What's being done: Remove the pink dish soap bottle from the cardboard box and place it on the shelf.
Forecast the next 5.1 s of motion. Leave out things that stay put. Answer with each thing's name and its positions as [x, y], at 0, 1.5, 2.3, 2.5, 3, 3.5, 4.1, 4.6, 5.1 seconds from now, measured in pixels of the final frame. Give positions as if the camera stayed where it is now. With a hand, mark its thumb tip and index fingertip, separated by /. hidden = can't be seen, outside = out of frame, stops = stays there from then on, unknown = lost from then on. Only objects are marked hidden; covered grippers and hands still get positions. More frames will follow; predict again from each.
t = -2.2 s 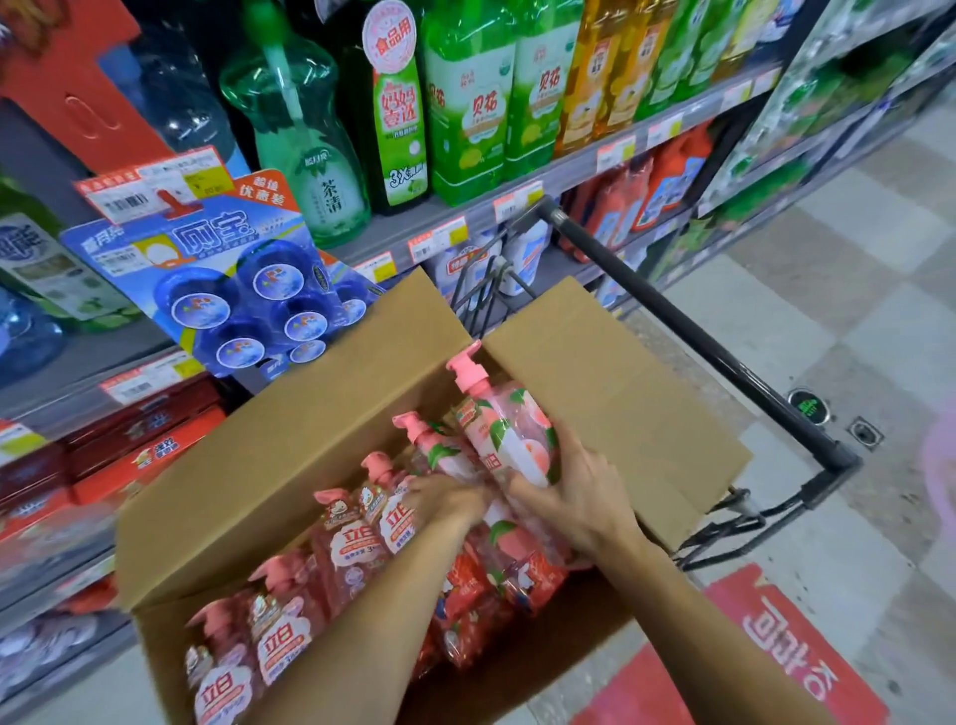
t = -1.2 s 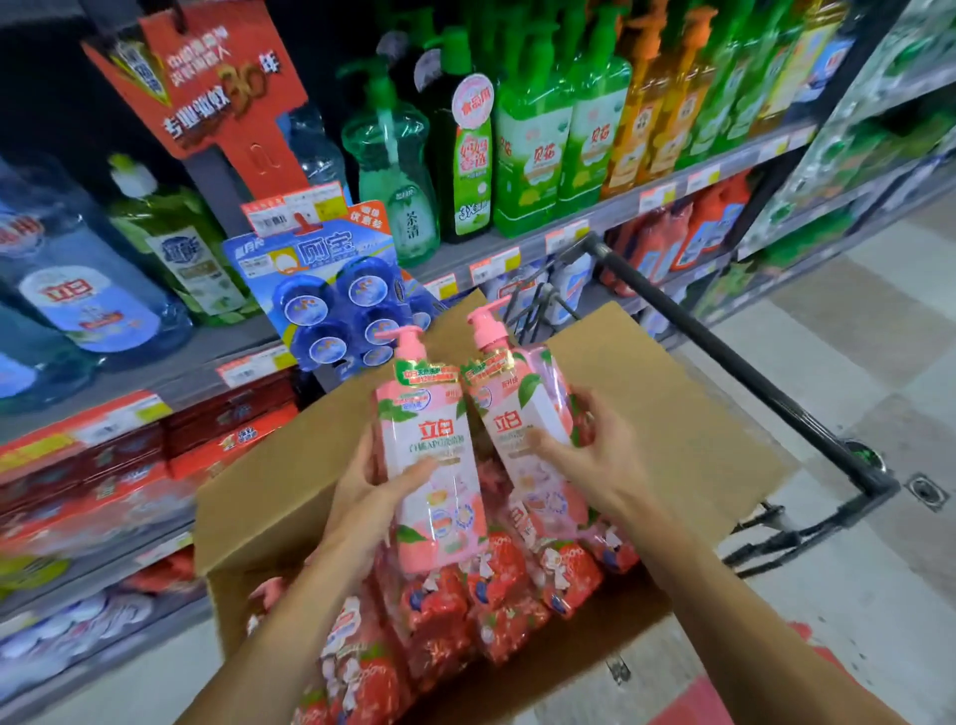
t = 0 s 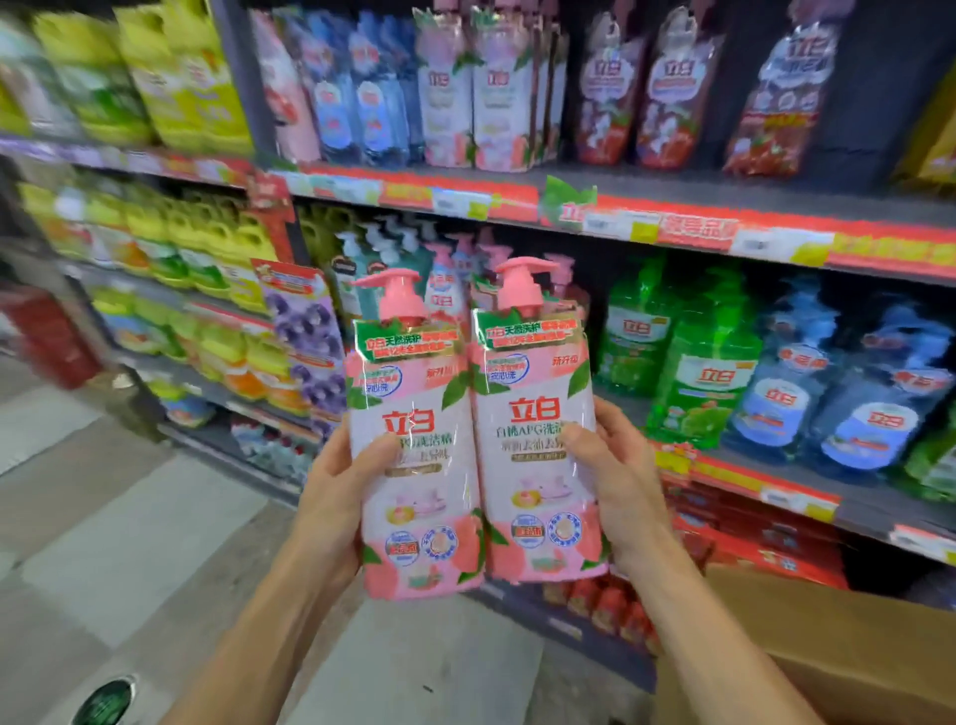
pink peach dish soap bottle: [415, 456] [380, 66] [419, 94] [426, 98] stops
pink peach dish soap bottle: [538, 441] [441, 64] [450, 82] [455, 86] [460, 82] [474, 93] [474, 90] [480, 93] [477, 102]
left hand: [402, 447]/[404, 418] [359, 40]/[376, 35] [397, 67]/[414, 61] [404, 69]/[422, 67] [403, 85]/[419, 75] [432, 127]/[418, 103] [440, 121]/[412, 100] [418, 158]/[405, 139] [426, 249]/[433, 206]
right hand: [563, 439]/[559, 399] [450, 78]/[463, 56] [447, 83]/[485, 74] [453, 91]/[487, 79] [464, 99]/[482, 83] [454, 131]/[500, 104] [459, 132]/[507, 97] [464, 129]/[513, 108] [443, 254]/[479, 223]

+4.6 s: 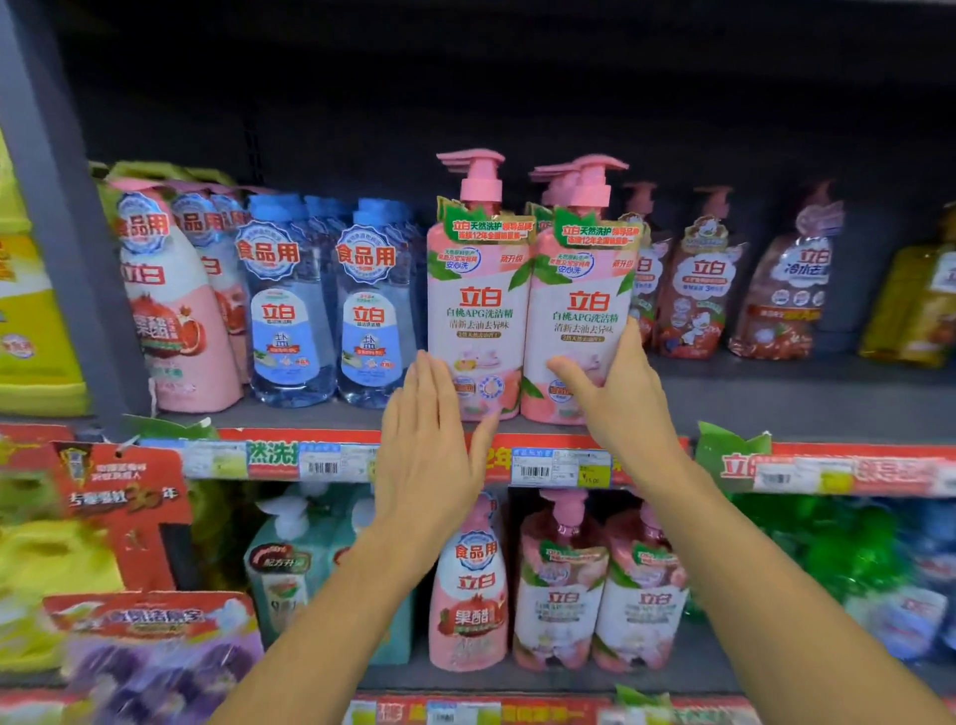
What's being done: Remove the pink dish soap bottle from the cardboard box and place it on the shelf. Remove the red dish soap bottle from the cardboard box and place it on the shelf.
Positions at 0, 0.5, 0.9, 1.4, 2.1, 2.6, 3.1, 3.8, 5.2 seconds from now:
left hand: [487, 407]/[430, 367] [511, 548]/[506, 470] outside/[627, 698] outside outside outside outside outside outside
right hand: [549, 358]/[601, 324] [551, 555]/[587, 488] outside/[744, 724] outside outside outside outside outside outside

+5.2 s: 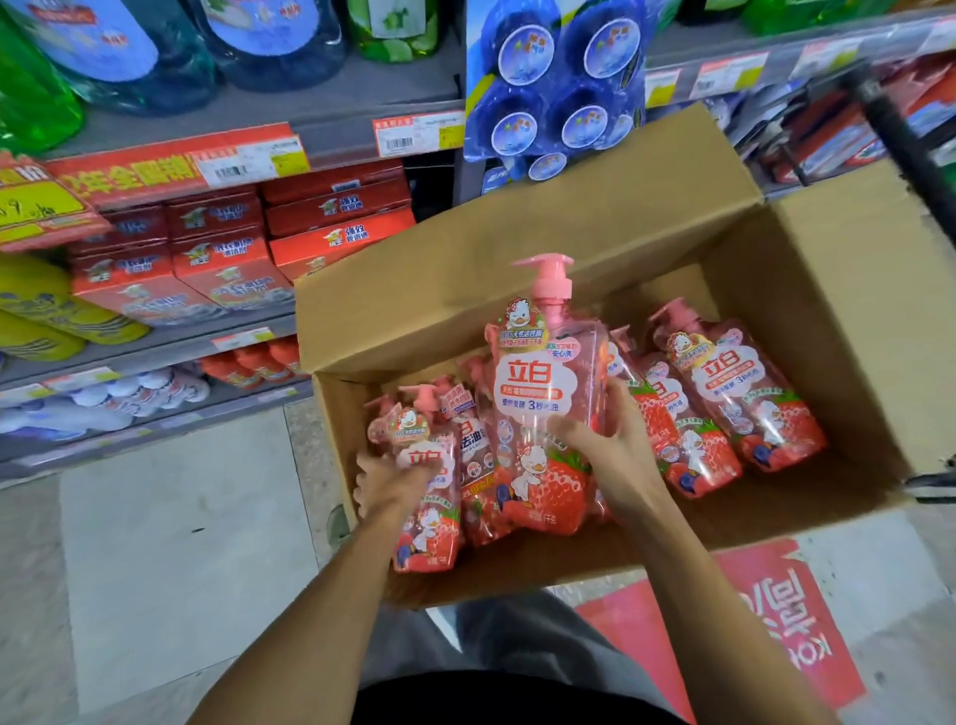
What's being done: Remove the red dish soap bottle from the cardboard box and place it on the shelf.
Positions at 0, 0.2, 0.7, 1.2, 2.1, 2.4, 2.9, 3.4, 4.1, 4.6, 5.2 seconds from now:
red strawberry dish soap bottle: [423, 493] [426, 492] [416, 483] [133, 438] hidden hidden hidden hidden hidden hidden hidden
red strawberry dish soap bottle: [545, 419] [533, 423] [535, 442] [350, 396] hidden hidden hidden hidden hidden hidden hidden
left hand: [441, 456]/[380, 457] [450, 468]/[406, 465] [449, 482]/[387, 448] [142, 490]/[43, 374] unknown
right hand: [544, 422]/[571, 382] [527, 436]/[558, 379] [535, 448]/[570, 385] [341, 461]/[372, 338] unknown

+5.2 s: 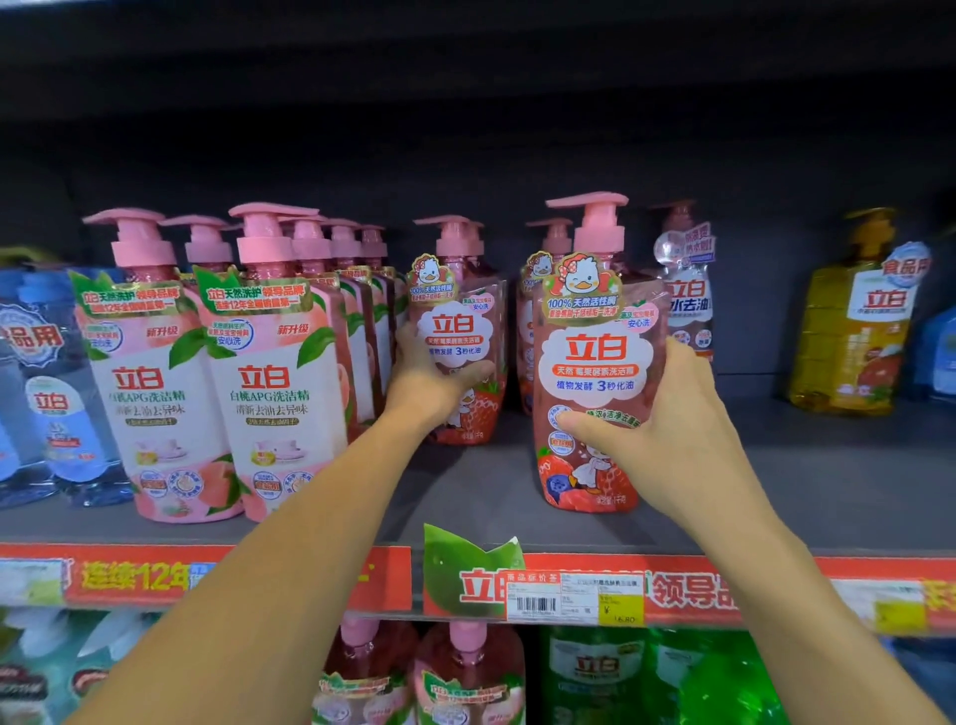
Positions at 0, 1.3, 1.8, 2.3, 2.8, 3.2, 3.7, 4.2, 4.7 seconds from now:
red strawberry dish soap bottle: [595, 381] [559, 347] [557, 339] stops
left hand: [486, 365]/[426, 329] [537, 537]/[474, 509] [531, 544]/[486, 471] outside outside outside outside outside unknown
right hand: [556, 419]/[623, 350] [537, 376]/[603, 337] [570, 489]/[607, 437] outside unknown

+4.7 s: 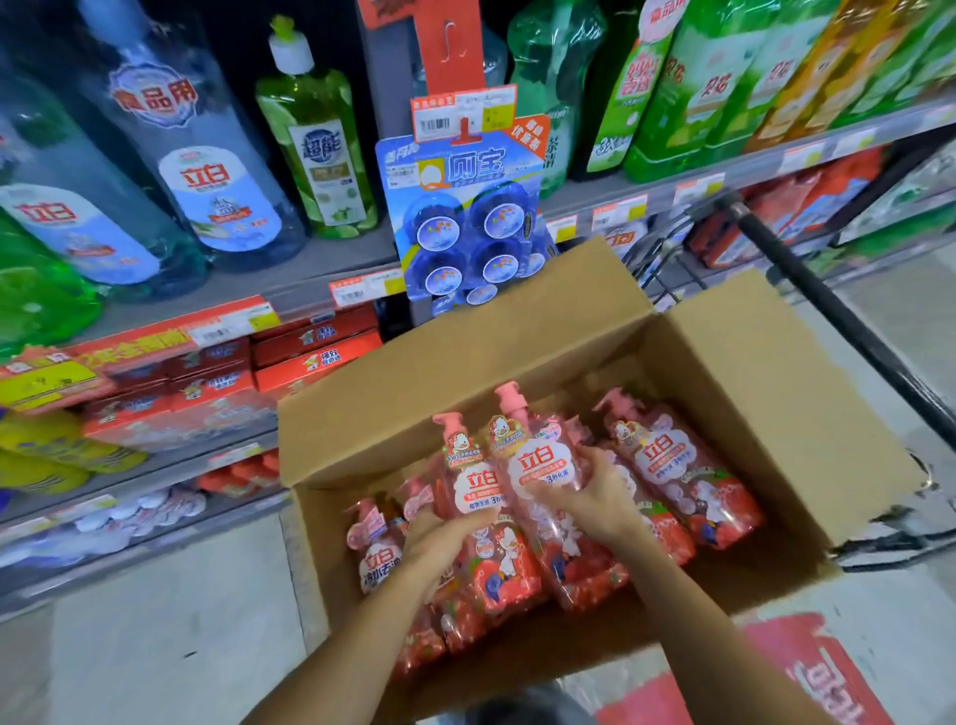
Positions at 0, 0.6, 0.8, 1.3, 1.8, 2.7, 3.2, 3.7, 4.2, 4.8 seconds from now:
red strawberry dish soap bottle: [488, 516] [297, 562] [91, 633] hidden hidden hidden hidden hidden hidden hidden
red strawberry dish soap bottle: [548, 486] [394, 545] [217, 597] hidden hidden hidden hidden hidden hidden hidden
left hand: [508, 514]/[482, 508] [294, 595]/[264, 546] [63, 701]/[79, 593] unknown
right hand: [525, 486]/[574, 452] [350, 565]/[428, 483] [157, 640]/[277, 510] unknown

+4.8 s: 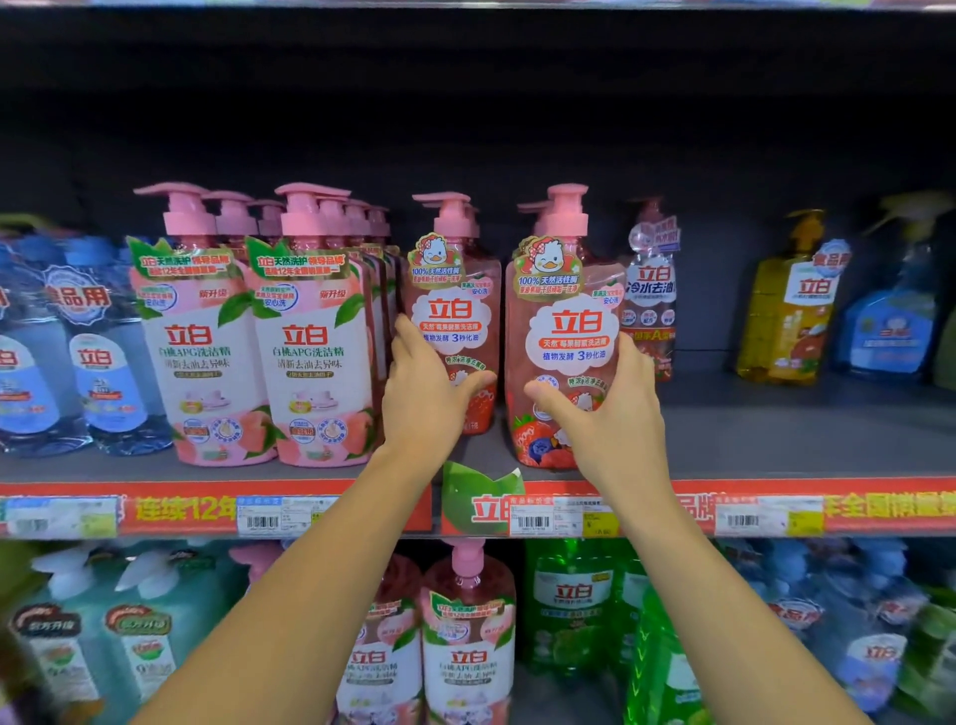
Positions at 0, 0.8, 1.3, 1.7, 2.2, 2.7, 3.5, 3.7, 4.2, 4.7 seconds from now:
red strawberry dish soap bottle: [568, 351] [552, 333] [544, 368] [544, 368] hidden hidden hidden hidden hidden hidden
left hand: [492, 372]/[403, 316] [498, 435]/[442, 397] [528, 472]/[497, 410] outside outside outside outside outside outside outside
right hand: [531, 378]/[609, 327] [521, 361]/[591, 329] [561, 421]/[606, 369] outside outside outside outside outside outside outside

